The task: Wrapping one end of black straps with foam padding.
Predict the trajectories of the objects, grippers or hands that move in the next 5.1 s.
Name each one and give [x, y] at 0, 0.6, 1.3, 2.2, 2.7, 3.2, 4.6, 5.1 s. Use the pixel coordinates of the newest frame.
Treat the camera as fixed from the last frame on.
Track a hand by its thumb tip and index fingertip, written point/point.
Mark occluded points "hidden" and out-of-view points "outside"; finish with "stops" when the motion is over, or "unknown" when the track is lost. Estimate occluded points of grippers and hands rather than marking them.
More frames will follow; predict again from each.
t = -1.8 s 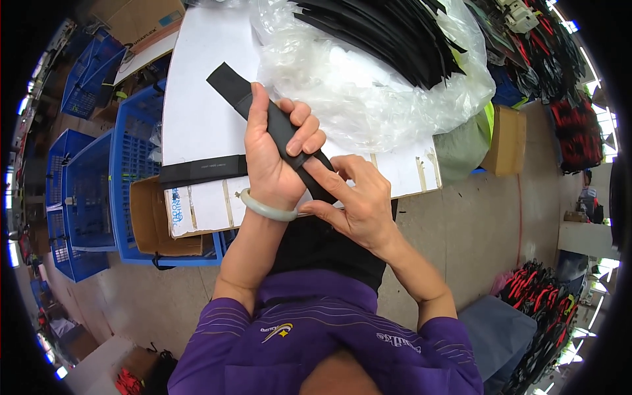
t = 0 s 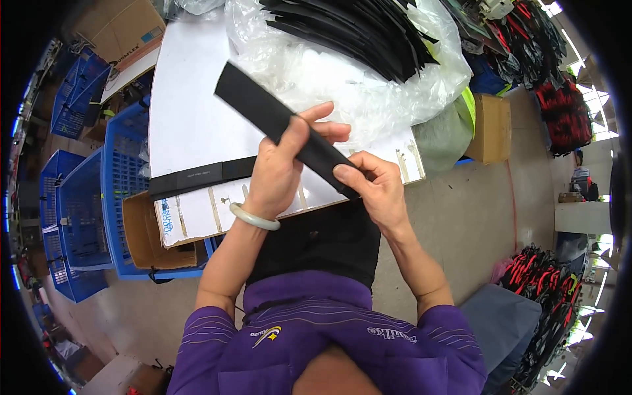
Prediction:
black strap: [301, 141] [338, 177] [339, 181] [333, 184] [335, 184] [332, 185] [322, 187] [333, 184]
left hand: [284, 112]/[327, 110] [333, 226]/[344, 187] [336, 209]/[348, 179] [343, 208]/[358, 182] [340, 210]/[350, 180] [342, 205]/[352, 180] [356, 208]/[362, 180] [342, 209]/[353, 183]
right hand: [338, 170]/[339, 175] [357, 192]/[355, 173] [369, 196]/[368, 177] [370, 193]/[369, 177] [368, 193]/[368, 177] [372, 194]/[372, 176] [273, 195]/[278, 190] [264, 199]/[268, 194]

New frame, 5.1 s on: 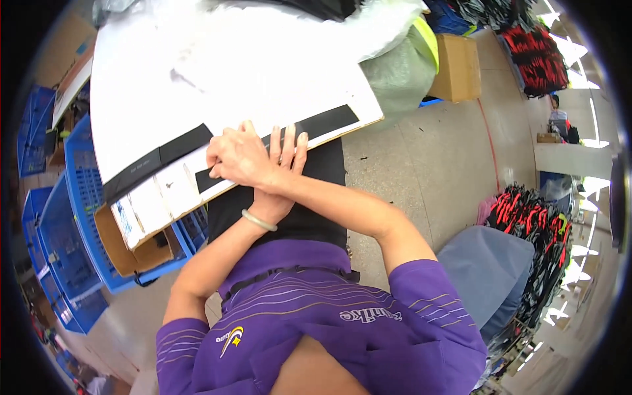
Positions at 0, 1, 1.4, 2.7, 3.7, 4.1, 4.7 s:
black strap: [279, 141] [170, 155] [149, 155] [135, 156] stops
black strap: hidden hidden hidden [197, 84] [220, 99] [193, 111] [221, 85]
left hand: [298, 166]/[304, 136] [191, 166]/[196, 132] [162, 167]/[161, 142] [195, 73]/[217, 52] [194, 75]/[215, 55] [174, 75]/[191, 97] [240, 62]/[245, 59]
right hand: [213, 173]/[216, 166] [360, 104]/[357, 99] [282, 14]/[283, 8] [252, 94]/[269, 81] [250, 134]/[264, 102] [248, 82]/[255, 70] [274, 68]/[279, 61]

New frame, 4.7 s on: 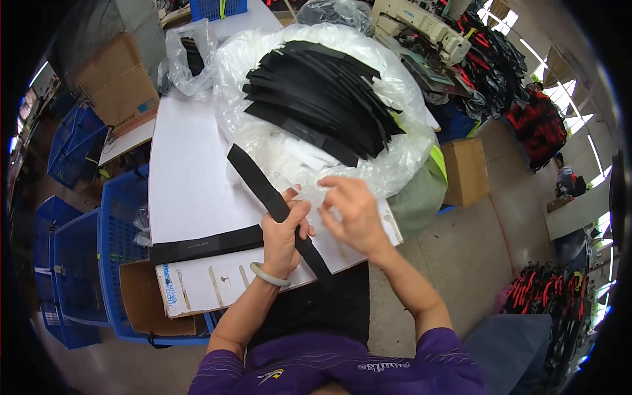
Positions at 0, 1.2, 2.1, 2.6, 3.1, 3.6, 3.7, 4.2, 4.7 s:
black strap: [285, 214] [277, 244] [263, 239] [258, 236] [261, 242] [263, 244] [269, 242] [320, 251] [321, 255]
white foam piece: [311, 194] [296, 238] [310, 264] [291, 267] hidden hidden hidden hidden hidden
left hand: [303, 201]/[303, 195] [311, 238]/[307, 238] [241, 211]/[264, 223] [233, 205]/[259, 220] [239, 210]/[261, 226] [240, 217]/[267, 230] [253, 225]/[283, 233] [313, 299]/[312, 287] [325, 283]/[329, 256]
right hand: [326, 208]/[331, 204] [305, 258]/[309, 249] [300, 265]/[309, 258] [296, 266]/[303, 259] [292, 264]/[300, 257] [296, 271]/[300, 252] [302, 271]/[304, 251] [346, 251]/[344, 246] [354, 267]/[354, 251]

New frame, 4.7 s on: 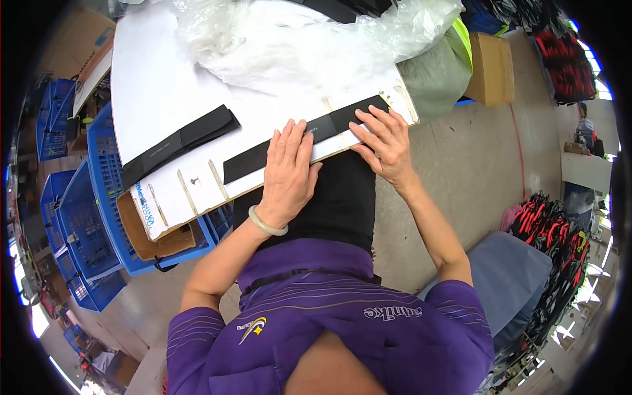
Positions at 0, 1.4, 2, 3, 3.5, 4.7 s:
black strap: [310, 132] [306, 134] [303, 134] [299, 139] [305, 134] [300, 139]
left hand: [318, 169]/[319, 134] [325, 159]/[328, 129] [321, 162]/[325, 129] [339, 160]/[336, 129] [333, 161]/[333, 129] [330, 155]/[332, 123]
right hand: [355, 148]/[353, 127] [353, 144]/[353, 126] [349, 144]/[349, 126] [247, 163]/[252, 155] [237, 157]/[240, 146] [256, 156]/[260, 148]

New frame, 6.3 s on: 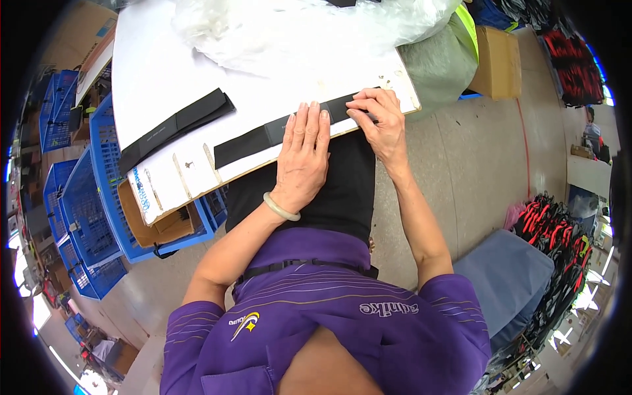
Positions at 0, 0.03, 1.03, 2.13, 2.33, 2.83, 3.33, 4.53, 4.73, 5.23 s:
black strap: [299, 123] [299, 124] [300, 127] [288, 126] [283, 168] [170, 130] [161, 133] stops
black strap: hidden hidden hidden hidden hidden outside outside [238, 59] [239, 68] [212, 85]
left hand: [321, 152]/[325, 114] [322, 150]/[326, 113] [337, 145]/[339, 113] [327, 142]/[328, 112] [312, 163]/[323, 137] [199, 125]/[177, 103] [201, 104]/[184, 73] [210, 34]/[241, 30] [228, 36]/[249, 52] [200, 56]/[211, 61]
right hand: [350, 114]/[353, 106] [351, 114]/[353, 106] [249, 146]/[249, 138] [262, 109]/[260, 100] [355, 79]/[351, 77] outside outside [275, 92]/[288, 63] [273, 97]/[278, 80] [303, 5]/outside

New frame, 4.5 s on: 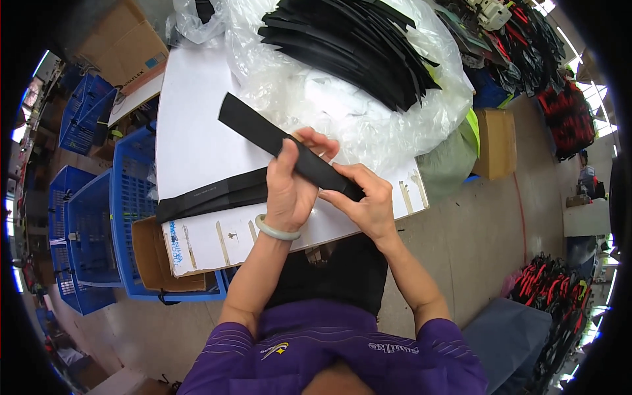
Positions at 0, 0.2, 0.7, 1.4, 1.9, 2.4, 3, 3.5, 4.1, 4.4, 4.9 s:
black strap: [301, 160] [299, 167] [270, 172] [289, 169] [276, 178] [257, 172] [263, 177] [234, 181] [244, 182] [244, 181] [258, 184]
white foam piece: hidden hidden hidden [298, 143] [293, 163] [304, 199] [292, 201] [282, 202] [295, 210] stops
left hand: [285, 134]/[308, 136] [297, 138]/[309, 155] [263, 144]/[272, 151] [306, 146]/[308, 135] [306, 161]/[309, 162] [216, 139]/[251, 154] [253, 137]/[285, 154] [196, 155]/[230, 163] [195, 158]/[239, 164] [195, 157]/[240, 162] [218, 151]/[255, 164]
right hand: [325, 193]/[337, 170] [322, 196]/[327, 182] [343, 105]/[346, 93] [316, 164]/[316, 153] [314, 184]/[321, 172] [321, 201]/[329, 197] [319, 193]/[331, 197] [301, 225]/[303, 209] [313, 230]/[319, 219] [319, 224]/[323, 216] [301, 215]/[309, 211]

